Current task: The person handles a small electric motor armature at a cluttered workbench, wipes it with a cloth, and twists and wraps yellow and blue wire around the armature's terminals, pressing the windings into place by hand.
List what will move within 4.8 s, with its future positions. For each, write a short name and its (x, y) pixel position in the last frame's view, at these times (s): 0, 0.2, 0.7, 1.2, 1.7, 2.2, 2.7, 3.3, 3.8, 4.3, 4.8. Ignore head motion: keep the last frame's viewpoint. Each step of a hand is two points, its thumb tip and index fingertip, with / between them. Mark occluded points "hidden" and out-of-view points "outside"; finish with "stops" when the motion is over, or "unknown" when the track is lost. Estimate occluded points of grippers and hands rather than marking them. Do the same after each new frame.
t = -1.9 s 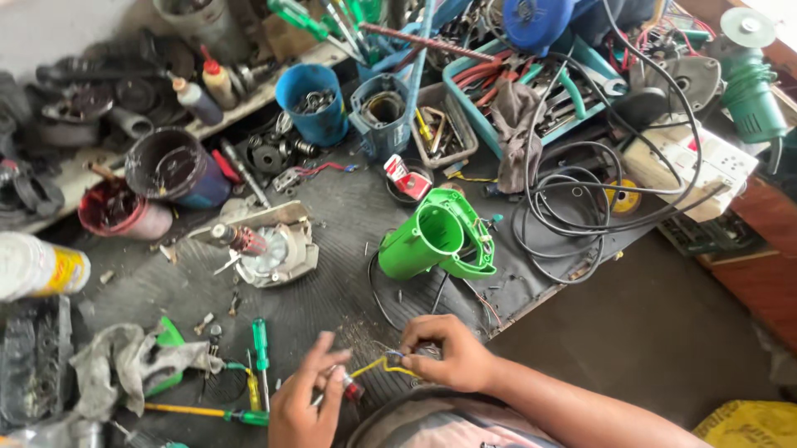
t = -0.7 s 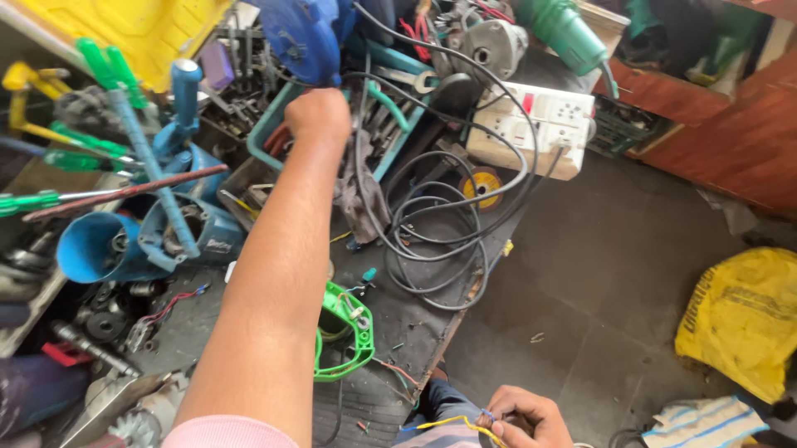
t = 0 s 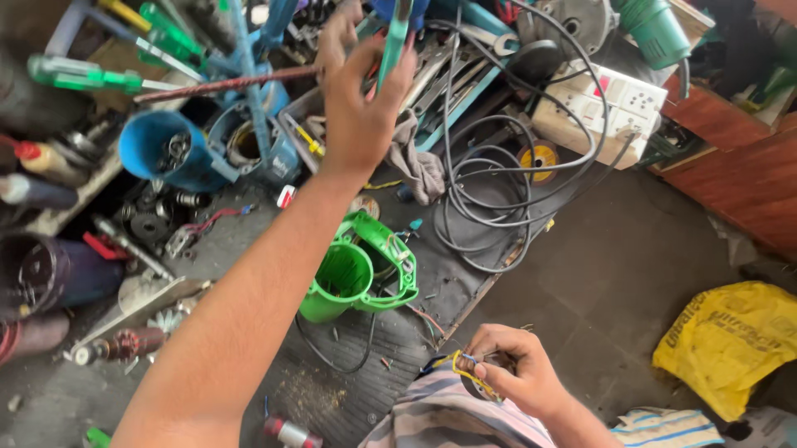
small motor stator with copper windings: (491, 376) (478, 384) (464, 395) outside outside outside outside outside outside outside outside
yellow and blue wire: (456, 361) (425, 367) (416, 377) outside outside outside outside outside outside outside outside
teal-handled cutting pliers: (396, 40) (373, 94) (277, 317) outside outside outside outside outside outside (236, 444) (236, 444)
right hand: (477, 367)/(477, 368) (466, 376)/(464, 376) (457, 383)/(451, 383) (393, 432)/(392, 429) outside outside outside outside outside outside outside

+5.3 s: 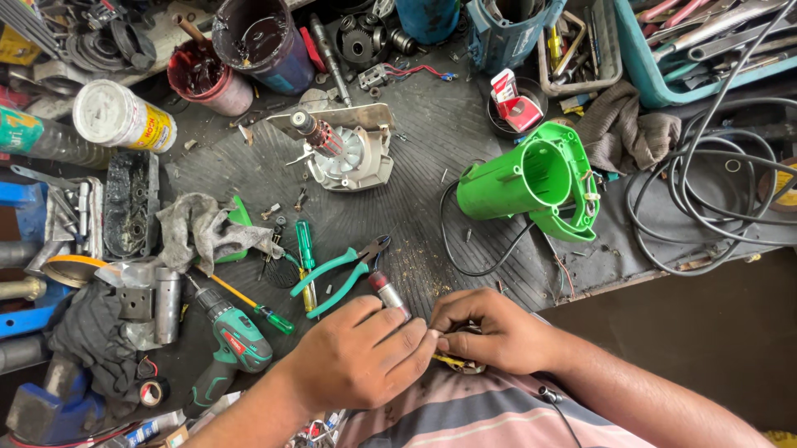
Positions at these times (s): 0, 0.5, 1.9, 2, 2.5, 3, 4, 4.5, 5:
small motor stator with copper windings: (463, 348) (469, 344) (469, 358) (469, 357) (469, 355) (470, 344) (474, 342) (459, 298) (449, 294)
yellow and blue wire: (446, 360) (441, 359) (443, 382) (443, 381) (436, 380) (450, 373) (426, 346) (432, 315) (419, 328)
left hand: (412, 361)/(428, 333) (431, 352)/(425, 344) (425, 365)/(423, 387) (426, 366)/(424, 387) (418, 361)/(414, 391) (420, 369)/(426, 352) (401, 319)/(396, 318) (421, 324)/(416, 319) (412, 343)/(400, 340)
right hand: (444, 346)/(440, 344) (448, 355)/(445, 349) (449, 378)/(437, 374) (449, 379)/(437, 373) (447, 383)/(440, 372) (443, 366)/(437, 363) (475, 380)/(439, 314) (453, 328)/(456, 294) (438, 326)/(434, 308)

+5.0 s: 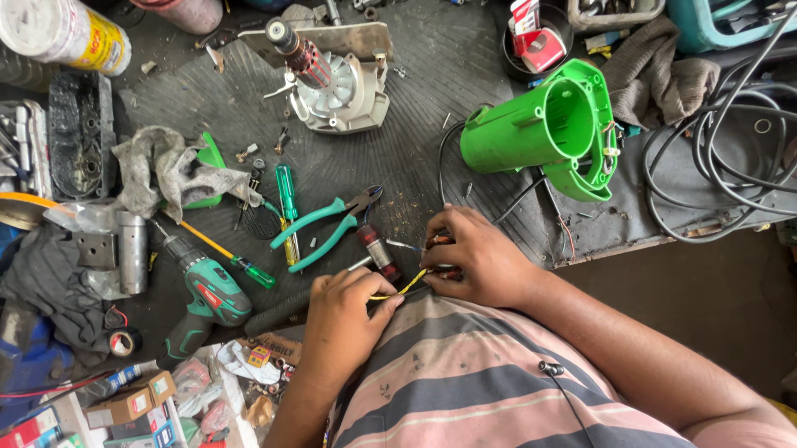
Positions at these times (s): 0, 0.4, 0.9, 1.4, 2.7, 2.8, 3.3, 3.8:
yellow and blue wire: (408, 285) (424, 277) (424, 278) (369, 287) (331, 290) (328, 292) (314, 311) (322, 357)
left hand: (400, 300)/(388, 297) (431, 285)/(411, 290) (425, 281)/(405, 294) (312, 307)/(315, 309) (319, 299)/(326, 292) (320, 303)/(328, 295) (299, 316)/(290, 310) (310, 344)/(306, 328)
right hand: (430, 284)/(426, 264) (432, 282)/(434, 269) (432, 282)/(435, 269) (432, 278)/(436, 268) (346, 313)/(339, 291) (345, 315)/(339, 297) (330, 325)/(328, 309) (346, 379)/(339, 362)

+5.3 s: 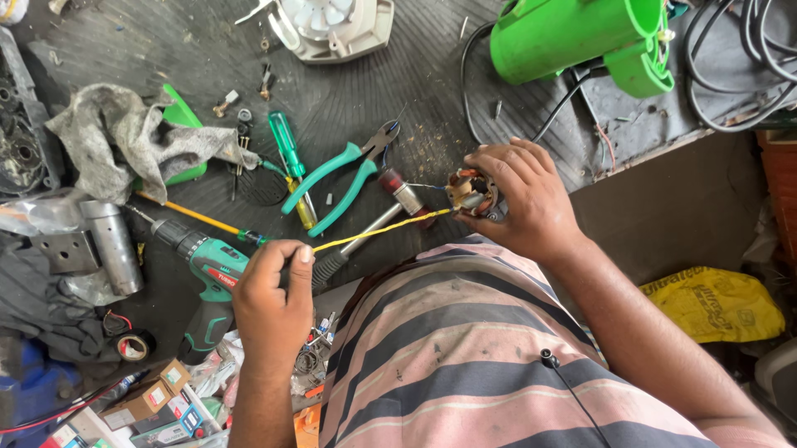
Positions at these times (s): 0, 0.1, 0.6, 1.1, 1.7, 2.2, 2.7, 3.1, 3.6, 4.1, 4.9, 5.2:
small motor stator with copper windings: (473, 193) (480, 189) (488, 182) (474, 175) stops
yellow and blue wire: (380, 230) (387, 225) (422, 228) (446, 249) (485, 217) (510, 205) (519, 238) (485, 209) (493, 229) (477, 221) (484, 242) (477, 228)
left hand: (306, 250)/(303, 253) (309, 243)/(312, 248) (378, 241)/(387, 229) (428, 262)/(417, 248) (490, 240)/(465, 203) (522, 226)/(506, 221) (526, 259)/(520, 262) (492, 232)/(479, 226) (487, 225)/(477, 205) (481, 234)/(471, 221) (484, 250)/(478, 261) (485, 238)/(479, 244)
right hand: (464, 218)/(470, 159) (469, 216)/(479, 153) (494, 217)/(498, 150) (482, 256)/(467, 236) (518, 228)/(514, 203) (522, 211)/(522, 192) (620, 38)/(617, 49) (532, 216)/(526, 188) (505, 233)/(504, 211) (491, 236)/(499, 222) (514, 158)/(517, 156) (504, 240)/(493, 213)

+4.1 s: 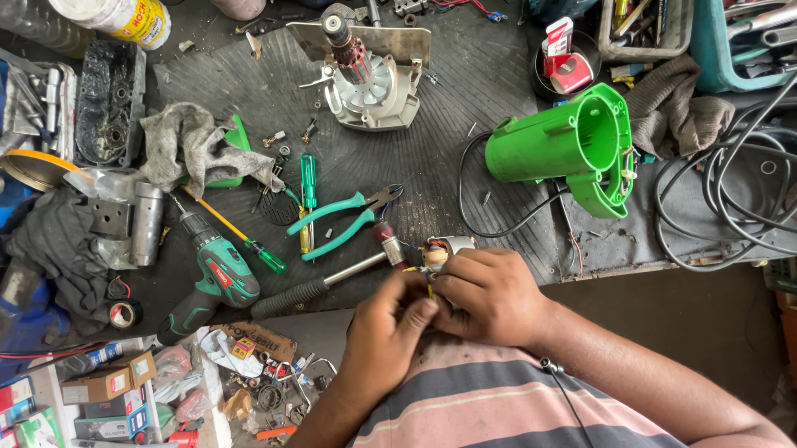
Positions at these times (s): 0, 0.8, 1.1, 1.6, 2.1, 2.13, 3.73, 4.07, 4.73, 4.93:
yellow and blue wire: (428, 286) (428, 305) (423, 291) (421, 312) (408, 325) (406, 326) (389, 266) (380, 266) (379, 276) (378, 275)
left hand: (429, 299)/(426, 286) (426, 312)/(419, 320) (428, 301)/(424, 306) (420, 298)/(417, 300) (408, 324)/(396, 327) (403, 325)/(393, 327) unknown
right hand: (438, 303)/(444, 291) (471, 243)/(474, 242) (442, 306)/(438, 281) (435, 313)/(430, 293) (414, 308)/(411, 305) (412, 309)/(409, 306) (382, 250)/(389, 227) (379, 253)/(391, 228) (377, 297)/(389, 292) (392, 289)/(396, 286)

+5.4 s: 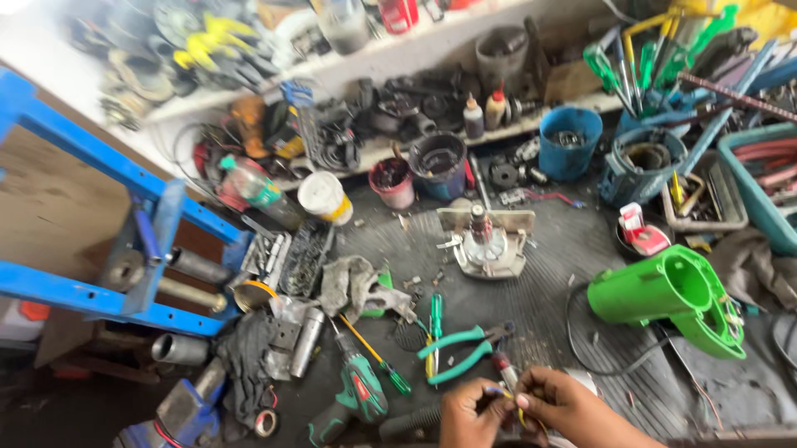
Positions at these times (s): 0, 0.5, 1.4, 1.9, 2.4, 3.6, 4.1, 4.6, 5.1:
yellow and blue wire: (513, 401) (501, 412) (488, 432) (511, 426) (525, 431) (513, 414) (523, 420) (529, 422) (522, 408)
left hand: (518, 391)/(511, 392) (501, 393)/(501, 398) (452, 425)/(455, 437) (488, 445)/(475, 416) (508, 440)/(509, 419) (498, 418)/(503, 446) (423, 402)/(435, 412) (515, 425)/(520, 410) (522, 416)/(521, 414)
right hand: (517, 403)/(517, 403) (515, 418)/(516, 405) outside/(529, 437) (539, 436)/(536, 421) (545, 439)/(537, 426) (532, 417)/(531, 401) (541, 429)/(544, 415) (542, 428)/(535, 413) (543, 431)/(531, 407)

